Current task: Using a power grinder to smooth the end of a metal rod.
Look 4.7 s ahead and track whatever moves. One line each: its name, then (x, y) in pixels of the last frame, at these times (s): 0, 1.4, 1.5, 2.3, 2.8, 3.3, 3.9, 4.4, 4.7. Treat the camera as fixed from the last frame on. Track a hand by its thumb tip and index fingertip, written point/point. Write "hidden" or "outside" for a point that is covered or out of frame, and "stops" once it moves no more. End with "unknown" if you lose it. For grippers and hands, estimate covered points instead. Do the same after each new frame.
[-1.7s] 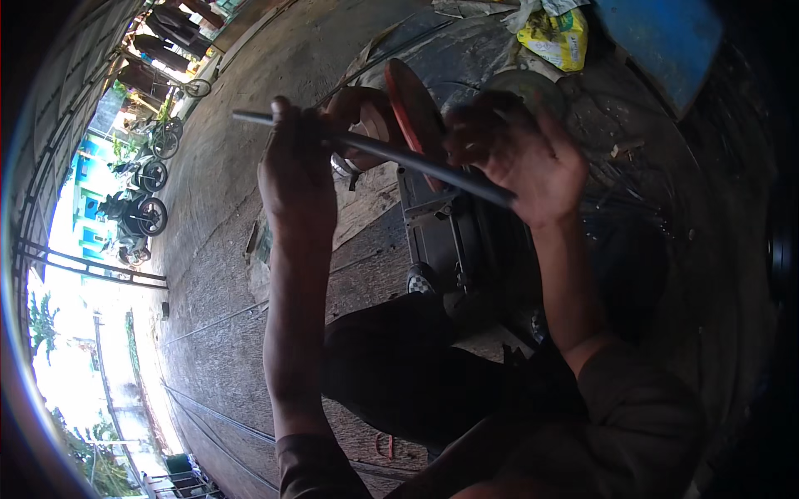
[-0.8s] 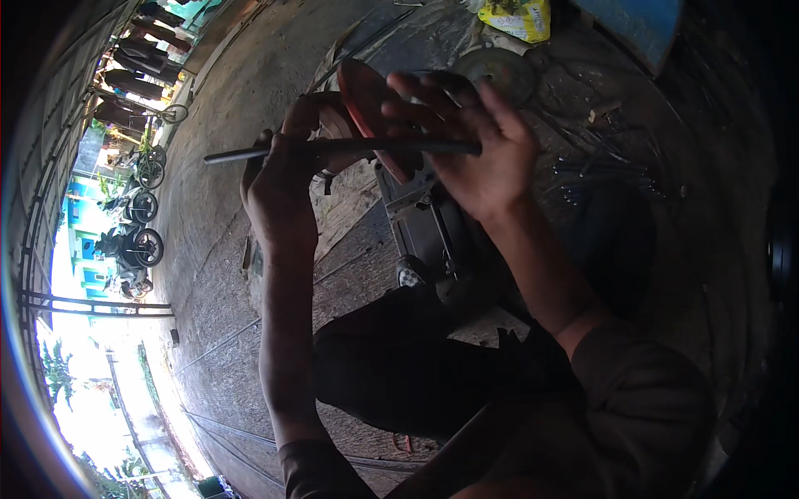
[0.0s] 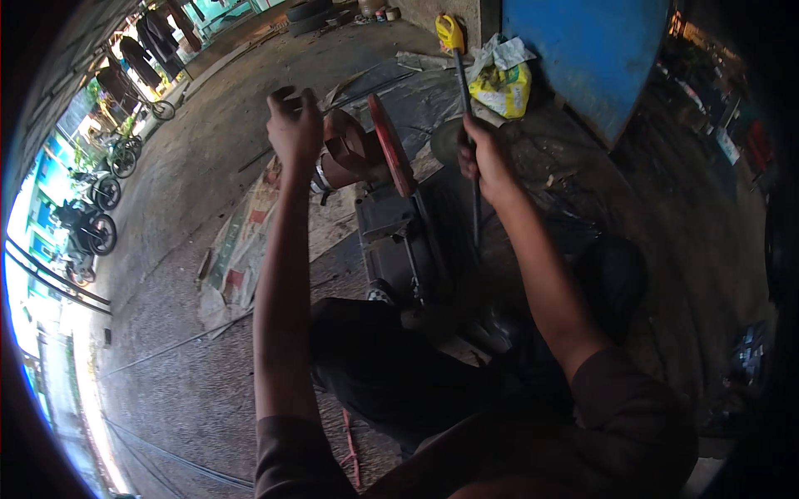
dark metal rod: (473, 152) (459, 217) (460, 219) (455, 226) (450, 225) (449, 229) (455, 222) (448, 214) (456, 209)
left hand: (308, 89)/(286, 89) (314, 118)/(328, 125) (314, 118)/(328, 125) (335, 120)/(335, 137) (330, 118)/(337, 124) (320, 107)/(335, 120) stops
right hand: (465, 116)/(461, 136) (436, 199)/(439, 210) (434, 200)/(437, 211) (423, 205)/(432, 219) (418, 202)/(428, 213) (419, 212)/(430, 221) (437, 220)/(431, 208) (429, 213)/(436, 217) (438, 209)/(437, 208)

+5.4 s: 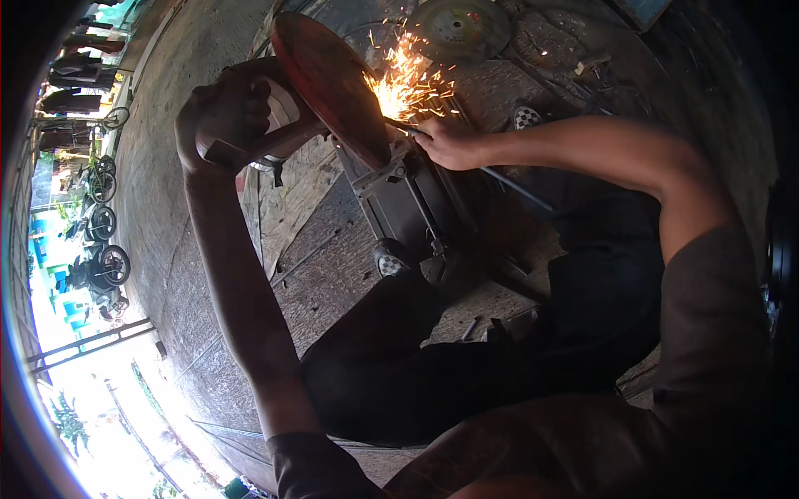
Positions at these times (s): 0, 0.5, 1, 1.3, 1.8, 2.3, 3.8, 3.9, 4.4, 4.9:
dark metal rod: (469, 160) (477, 164) (470, 188) (465, 190) (455, 199) (452, 211) (448, 199) (445, 201) (449, 200) (454, 198)
red cut-off saw with handle: (308, 102) (308, 109) (317, 106) (313, 111) (310, 119) (318, 107) (314, 107) stops
left hand: (207, 87)/(255, 72) (205, 90)/(251, 73) (218, 73)/(235, 76) (216, 75)/(228, 89) (213, 90)/(242, 74) (214, 90)/(249, 78) (259, 100)/(254, 83) (239, 100)/(247, 82) (253, 93)/(251, 86) (236, 88)/(264, 83)
right hand: (416, 136)/(420, 137) (417, 137)/(423, 140) (421, 150)/(429, 152) (426, 162)/(433, 161) (422, 161)/(424, 173) (421, 162)/(410, 176) (412, 170)/(419, 164) (414, 173)/(421, 162) (422, 175)/(421, 160) (428, 178)/(421, 150)

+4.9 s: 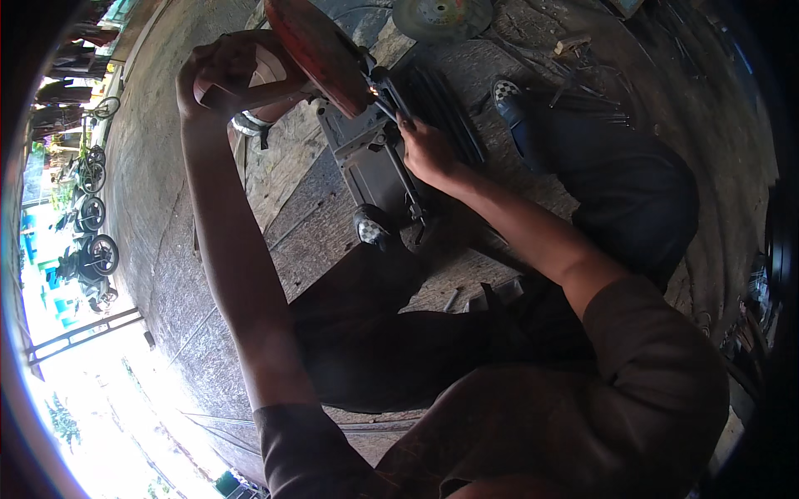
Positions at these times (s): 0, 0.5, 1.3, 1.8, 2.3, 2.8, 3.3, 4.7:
dark metal rod: (433, 158) (434, 159) (438, 166) (430, 167) (429, 116) (416, 111) (435, 131) (436, 154)
left hand: (233, 45)/(257, 44) (246, 50)/(245, 45) (236, 47)/(257, 46) (247, 52)/(243, 51) (207, 50)/(246, 41) (217, 47)/(249, 39) (215, 49)/(248, 41) (205, 49)/(253, 40)
right hand: (408, 140)/(402, 112) (407, 137)/(401, 117) (402, 141)/(403, 130) (398, 140)/(400, 129) (406, 92)/(403, 102) (393, 90)/(392, 103) (404, 99)/(407, 110) (413, 131)/(407, 106)

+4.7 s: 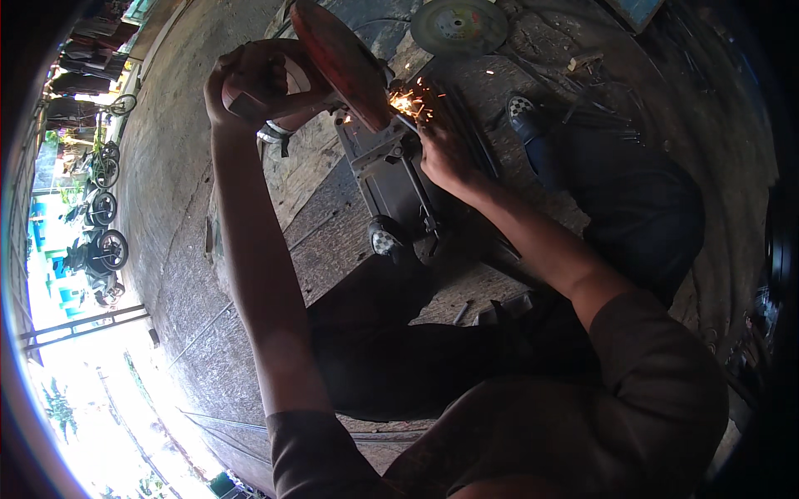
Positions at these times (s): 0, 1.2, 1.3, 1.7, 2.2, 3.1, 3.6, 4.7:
left hand: (227, 54)/(274, 48) (231, 52)/(275, 49) (230, 52)/(275, 49) (244, 54)/(276, 50) (227, 53)/(275, 48) stops
right hand: (427, 145)/(422, 120) (423, 134)/(426, 131) (422, 135)/(426, 133) (417, 132)/(422, 136) (416, 134)/(405, 151) (414, 141)/(419, 143) (425, 152)/(416, 126) (418, 133)/(403, 151)

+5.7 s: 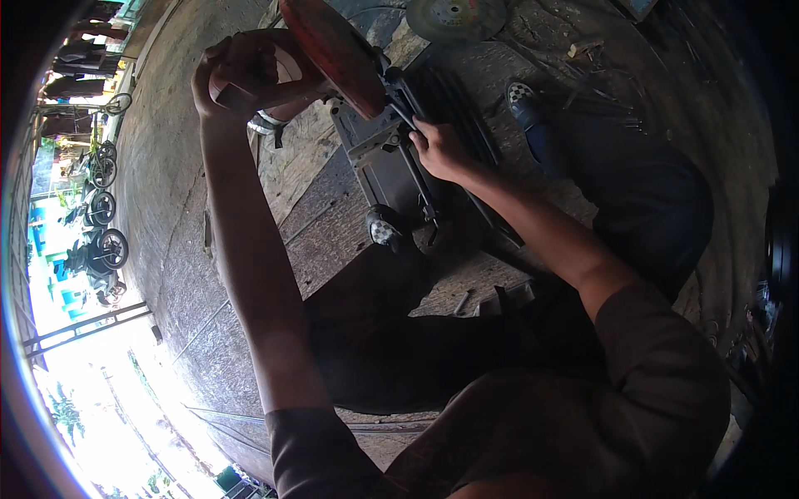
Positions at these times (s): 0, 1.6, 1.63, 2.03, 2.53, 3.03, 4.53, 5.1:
dark metal rod: (448, 165) (451, 142) (451, 130) (412, 107) (399, 130) (411, 106) (437, 172) (441, 163)
left hand: (219, 46)/(263, 39) (220, 45)/(265, 38) (221, 44)/(266, 37) (221, 49)/(264, 38) (221, 50)/(266, 40) (221, 54)/(251, 45) (215, 49)/(266, 38) (258, 50)/(267, 41)
right hand: (412, 133)/(411, 120) (436, 99)/(426, 108) (441, 88)/(429, 97) (414, 64)/(395, 94) (409, 95)/(399, 135) (406, 79)/(395, 93) (409, 127)/(407, 143) (419, 136)/(412, 120)

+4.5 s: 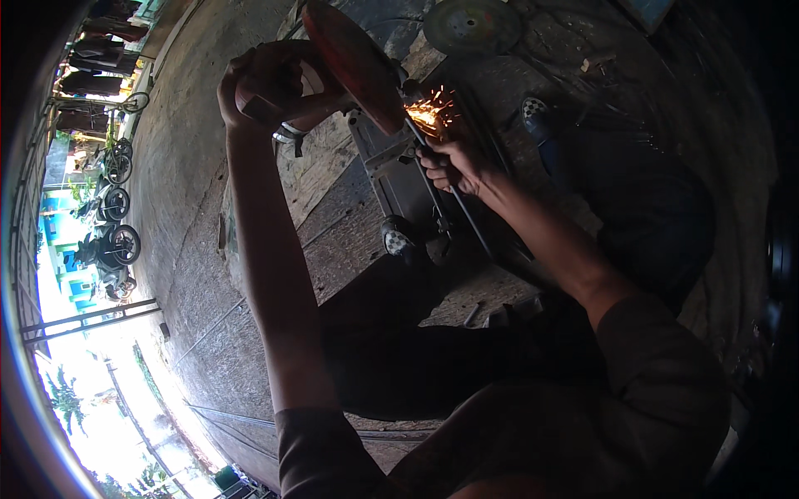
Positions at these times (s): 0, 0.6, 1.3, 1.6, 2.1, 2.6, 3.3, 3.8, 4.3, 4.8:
dark metal rod: (452, 185) (456, 175) (465, 175) (462, 171) (460, 171) (467, 174) (458, 180) (455, 185) (446, 195) (450, 194)
left hand: (239, 55)/(289, 47) (281, 59)/(289, 50) (274, 60)/(289, 51) (250, 56)/(288, 48) (284, 63)/(285, 53) (286, 60)/(288, 50) (272, 58)/(289, 48) (256, 58)/(290, 49) (286, 58)/(288, 49) (285, 59)/(288, 49)
right hand: (426, 139)/(424, 155) (435, 148)/(429, 132) (432, 137)/(424, 148) (433, 143)/(432, 136) (431, 145)/(432, 143) (432, 136)/(428, 148) (433, 136)/(414, 155) (433, 140)/(411, 154) (421, 143)/(393, 164) (422, 139)/(397, 164)

